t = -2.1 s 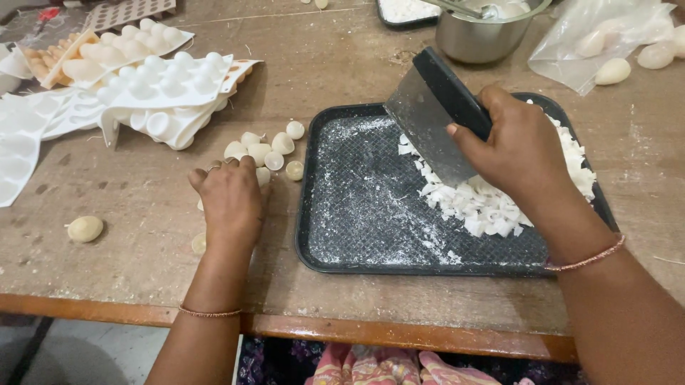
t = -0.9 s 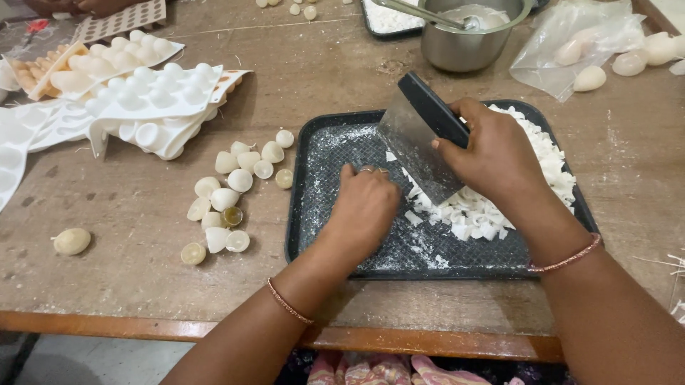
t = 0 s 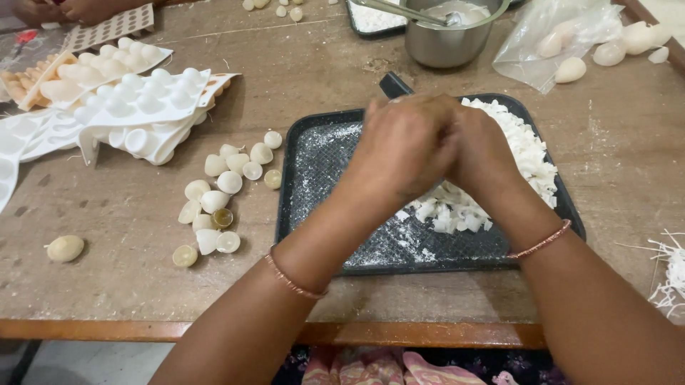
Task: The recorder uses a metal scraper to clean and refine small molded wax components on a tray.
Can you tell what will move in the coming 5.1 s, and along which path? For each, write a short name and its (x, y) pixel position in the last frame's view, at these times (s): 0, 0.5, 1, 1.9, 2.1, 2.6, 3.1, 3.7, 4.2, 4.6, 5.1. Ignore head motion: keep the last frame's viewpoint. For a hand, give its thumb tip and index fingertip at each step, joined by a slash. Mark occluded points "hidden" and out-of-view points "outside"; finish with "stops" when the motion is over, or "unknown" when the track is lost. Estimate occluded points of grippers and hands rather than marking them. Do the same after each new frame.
metal scraper with black handle: (396, 88) (384, 117) (386, 151) (375, 135) (371, 133) (363, 139) (361, 137) (358, 137) (393, 170) (384, 145) (364, 144)
cream dome-shaped wax piece: hidden hidden (350, 208) (375, 214) (380, 215) stops
left hand: (453, 135)/(446, 141) (531, 101)/(535, 64) (356, 206)/(340, 191) (377, 230)/(372, 205) (381, 229)/(376, 206) (382, 233)/(377, 213) stops
right hand: (428, 138)/(434, 124) (415, 144)/(423, 119) (402, 162)/(410, 135) (393, 163)/(402, 115) (393, 164)/(398, 113) (385, 165)/(386, 121) (381, 164)/(384, 122) (378, 162)/(378, 124) (393, 183)/(414, 175) (394, 168)/(397, 114) (385, 171)/(386, 125)

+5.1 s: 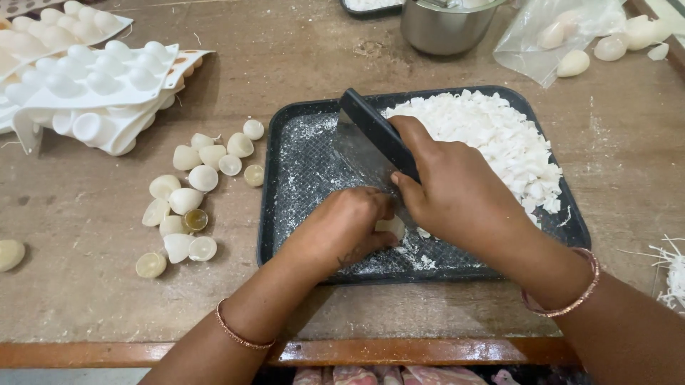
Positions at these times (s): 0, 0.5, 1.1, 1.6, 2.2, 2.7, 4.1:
metal scraper with black handle: (374, 145) (367, 143) (365, 150) (395, 138) (382, 144) (355, 138) (363, 146)
left hand: (391, 244)/(387, 219) (393, 240)/(388, 218) (389, 238)/(384, 215) (378, 238)/(384, 218) stops
right hand: (398, 177)/(399, 124) (391, 173)/(391, 125) (392, 184)/(391, 134) (407, 163)/(416, 122) (403, 176)/(412, 127) (377, 172)/(381, 132) (388, 180)/(391, 131)

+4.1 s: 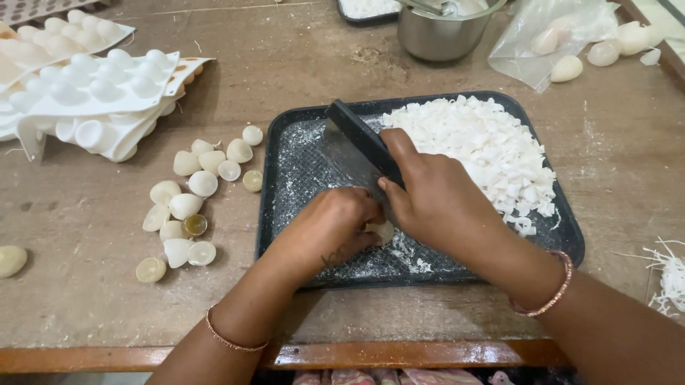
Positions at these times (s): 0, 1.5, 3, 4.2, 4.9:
metal scraper with black handle: (359, 150) (344, 150) (354, 153) (349, 155) (390, 161)
cream dome-shaped wax piece: (380, 230) (382, 231) (386, 231) (386, 229) (365, 226)
left hand: (374, 243)/(378, 223) (370, 238)/(378, 223) (376, 241)/(385, 220) (380, 237)/(378, 233) (357, 238)/(366, 214)
right hand: (384, 183)/(387, 136) (371, 181)/(370, 137) (386, 191)/(382, 142) (376, 185)/(373, 141) (401, 179)/(403, 146)

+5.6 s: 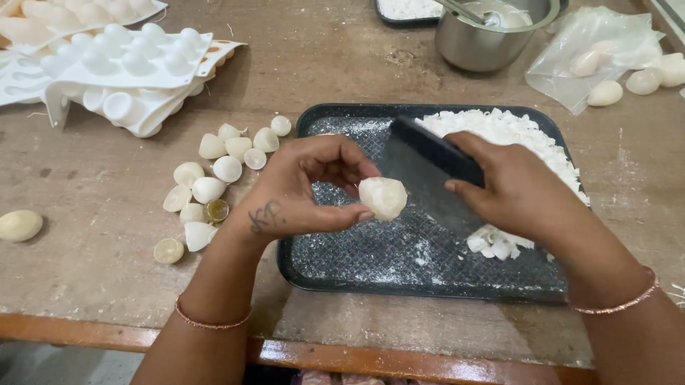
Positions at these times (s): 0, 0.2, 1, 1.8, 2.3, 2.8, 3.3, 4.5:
metal scraper with black handle: (432, 171) (424, 205) (468, 288) (448, 268) (444, 267) (508, 272) (405, 283) (328, 279)
cream dome-shaped wax piece: (382, 198) (379, 191) (378, 173) (388, 188) (389, 186) (387, 182) (387, 180) (367, 152)
left hand: (370, 214)/(373, 178) (366, 208)/(369, 169) (369, 189)/(368, 151) (384, 199)/(383, 175) (386, 196)/(384, 167) (385, 193)/(382, 163) (385, 190)/(383, 162) (362, 160)/(359, 134)
right hand: (439, 188)/(436, 149) (427, 221)/(414, 179) (529, 318)/(495, 290) (508, 318)/(470, 279) (503, 314)/(470, 274) (560, 292)/(529, 255) (466, 303)/(434, 272) (385, 285)/(342, 263)

